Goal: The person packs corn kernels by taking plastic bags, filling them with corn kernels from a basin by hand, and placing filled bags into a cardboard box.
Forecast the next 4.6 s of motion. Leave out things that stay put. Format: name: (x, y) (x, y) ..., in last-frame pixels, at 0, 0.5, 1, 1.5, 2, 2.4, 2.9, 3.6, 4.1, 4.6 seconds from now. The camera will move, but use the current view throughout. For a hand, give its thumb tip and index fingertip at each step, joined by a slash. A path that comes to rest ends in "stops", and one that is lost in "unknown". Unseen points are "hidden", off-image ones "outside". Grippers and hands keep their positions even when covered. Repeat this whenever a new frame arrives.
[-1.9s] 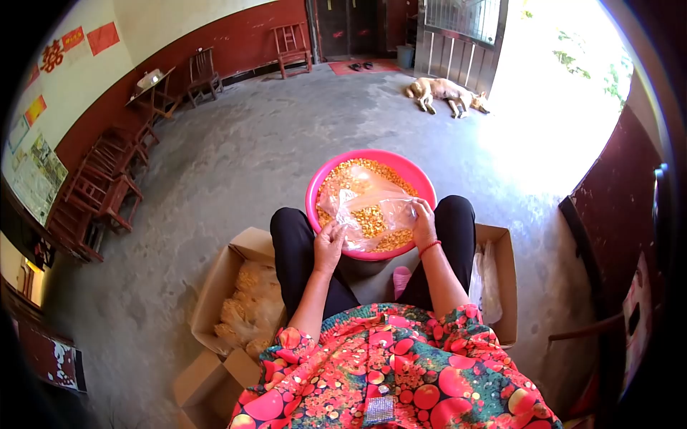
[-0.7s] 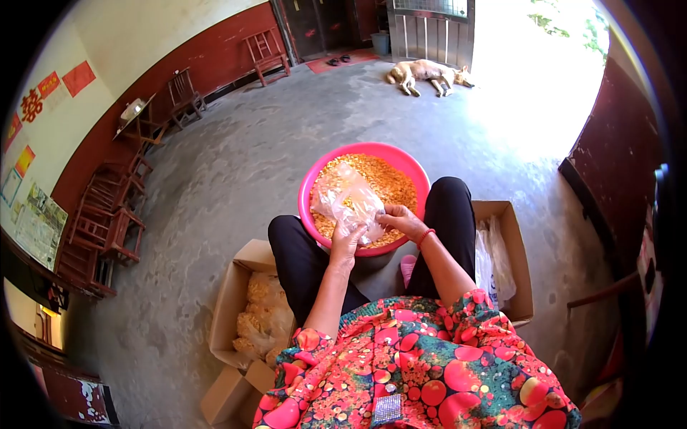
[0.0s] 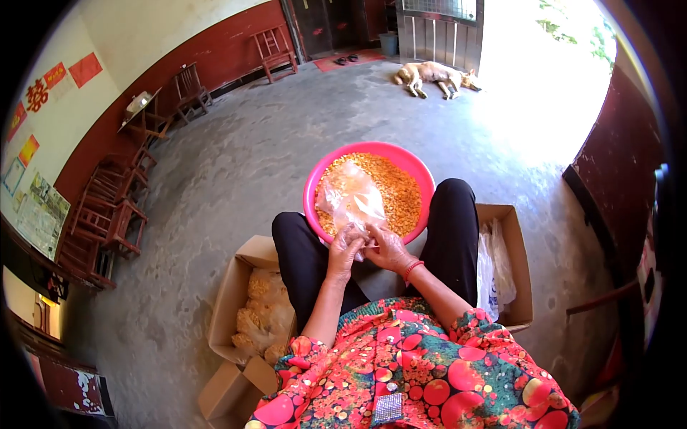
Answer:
clear plastic bag of corn kernels: (352, 202) (359, 194) (365, 188) (381, 189) (388, 222) (387, 219) (373, 235) (365, 221) (397, 238) (392, 249)
left hand: (362, 237)/(354, 223) (320, 207)/(316, 194) (312, 175)/(283, 145) (347, 140)/(322, 112) (396, 208)/(396, 173) (368, 247)/(343, 195) (382, 242)/(375, 218) (370, 222)/(367, 214) (383, 230)/(372, 202) (377, 237)/(372, 209)
right hand: (367, 243)/(370, 233) (414, 176)/(403, 178) (413, 163)/(398, 157) (425, 136)/(417, 122) (376, 217)/(371, 206) (378, 245)/(379, 249) (355, 288)/(352, 279) (376, 237)/(382, 213) (372, 235)/(376, 221) (379, 235)/(380, 227)

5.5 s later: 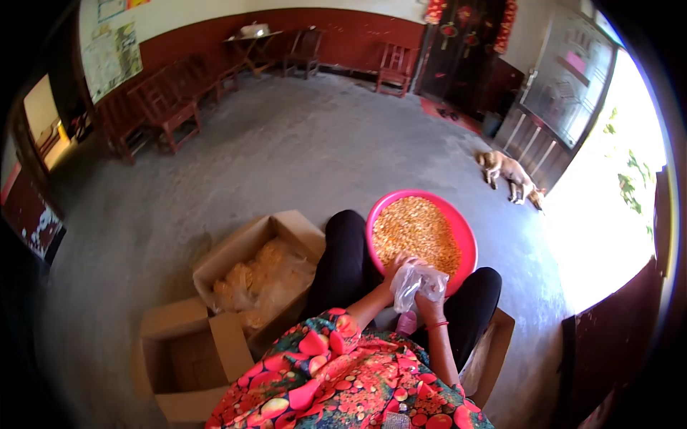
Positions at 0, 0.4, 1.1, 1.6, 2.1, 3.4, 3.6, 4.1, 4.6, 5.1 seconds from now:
clear plastic bag of corn kernels: (416, 284) (421, 278) (414, 281) (434, 281) (419, 293) (426, 255) (413, 238) (270, 211) (254, 238) (296, 269)
left hand: (422, 280)/(428, 265) (420, 278)/(423, 276) (426, 280)/(436, 261) (420, 282)/(421, 270) (420, 280)/(423, 246) (427, 237)/(431, 240) (415, 207)/(423, 216) (265, 191)/(270, 192) (261, 242)/(267, 247) (306, 270)/(302, 268)
right hand: (415, 281)/(413, 275) (418, 290)/(422, 283) (409, 273)/(410, 266) (422, 277)/(422, 268) (418, 277)/(421, 265) (465, 268)/(455, 271) (472, 268)/(458, 269) (442, 284)/(439, 284) (432, 294)/(430, 295) (433, 296)/(430, 296)

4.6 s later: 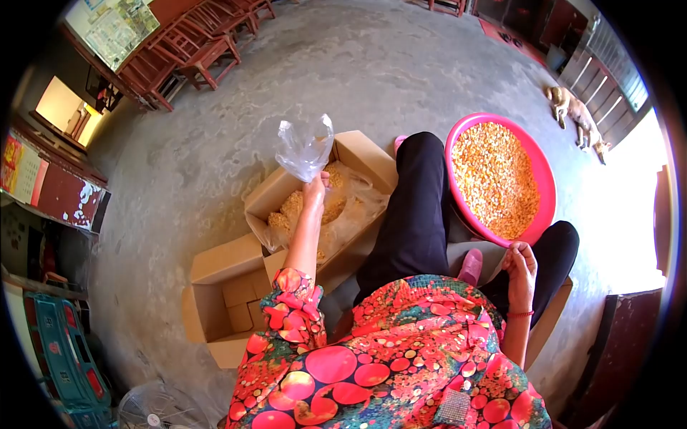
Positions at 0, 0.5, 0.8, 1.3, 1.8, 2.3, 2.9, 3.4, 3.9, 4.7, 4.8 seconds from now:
clear plastic bag of corn kernels: (311, 166) (361, 199) (365, 193) (363, 200) (363, 200) (363, 200) hidden hidden hidden hidden hidden
left hand: (319, 169)/(327, 175) (371, 200)/(367, 196) (379, 185)/(377, 187) (344, 236)/(340, 234) (366, 212)/(360, 200) (350, 233)/(348, 232) (488, 169)/(492, 169) (493, 222)/(496, 222) stops
right hand: (517, 248)/(514, 249) (517, 250)/(514, 250) (514, 252)/(511, 251) (502, 261)/(499, 259) (493, 262)/(490, 259) (483, 265)/(480, 262) (484, 269)/(480, 264) (473, 270)/(471, 266) (494, 261)/(489, 258) (474, 268)/(471, 263) (472, 268)/(469, 263)

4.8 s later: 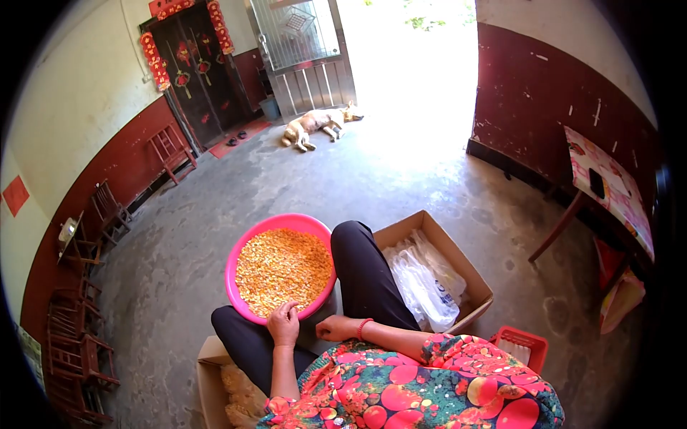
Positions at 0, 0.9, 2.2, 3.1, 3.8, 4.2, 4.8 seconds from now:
white plastic bag: (423, 287) (423, 287) (422, 289) (427, 273) (338, 245) (324, 278) (289, 299)
left hand: (292, 308)/(296, 306) (292, 309)/(295, 306) (292, 308)/(297, 305) (293, 308)/(297, 305) (300, 289)/(299, 278) (263, 290)/(260, 281) (247, 273)/(236, 260)
right hand: (321, 337)/(319, 336) (322, 337)/(319, 337) (425, 319)/(428, 316) (454, 257)/(454, 250) (352, 248)/(351, 233) (306, 339)/(294, 331) (307, 291)/(302, 276)

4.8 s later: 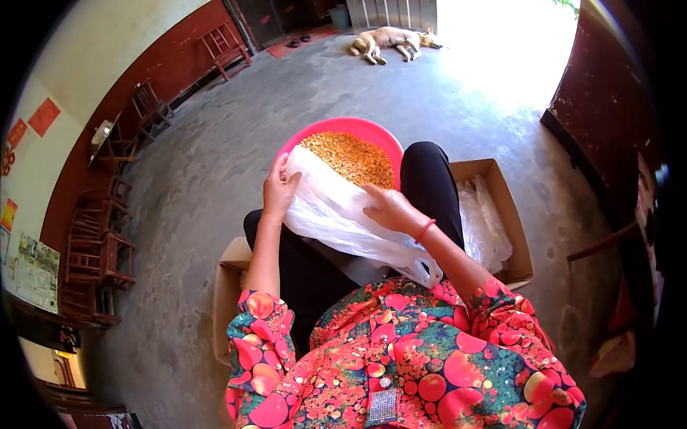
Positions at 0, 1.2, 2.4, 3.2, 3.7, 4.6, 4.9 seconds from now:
white plastic bag: (341, 212) (322, 187) (321, 185) (319, 185) (325, 179) (328, 176) (336, 174)
left hand: (300, 174)/(289, 157) (327, 227)/(323, 216) (340, 217)/(331, 205) (327, 224)/(327, 205) (324, 198)/(326, 200) (330, 191)/(328, 194) (319, 186)/(319, 187)
right hand: (367, 208)/(365, 190) (366, 160)/(363, 161) (361, 162)/(356, 168) (358, 185)/(354, 190) (339, 202)/(335, 208) (331, 193)/(330, 197) (321, 189)/(325, 189)

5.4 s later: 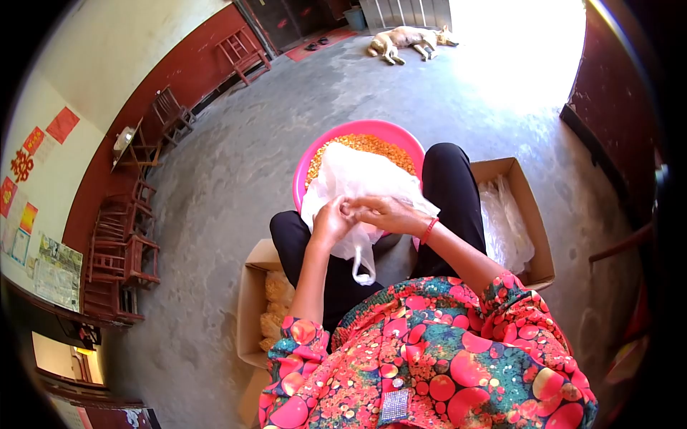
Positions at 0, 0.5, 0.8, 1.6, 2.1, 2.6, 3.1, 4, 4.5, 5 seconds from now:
white plastic bag: (360, 191) (345, 188) (351, 185) (348, 193) (341, 193) (343, 193) (340, 192) (329, 195) (340, 188) (337, 190)
left hand: (357, 215)/(350, 203) (330, 230)/(323, 222) (309, 212)/(310, 205) (336, 210)/(330, 215) (329, 214)/(326, 207) (345, 208)/(341, 204) (333, 202)/(333, 202) (333, 204)/(333, 206) (337, 206)/(336, 205) (347, 206)/(338, 207)
right hand: (361, 222)/(356, 215) (382, 191)/(380, 195) (368, 189)/(368, 194) (379, 191)/(378, 172) (371, 203)/(377, 203) (390, 175)/(388, 171) (390, 201)/(398, 197) (360, 216)/(365, 223) (374, 224)/(378, 223) (357, 209)/(358, 207)

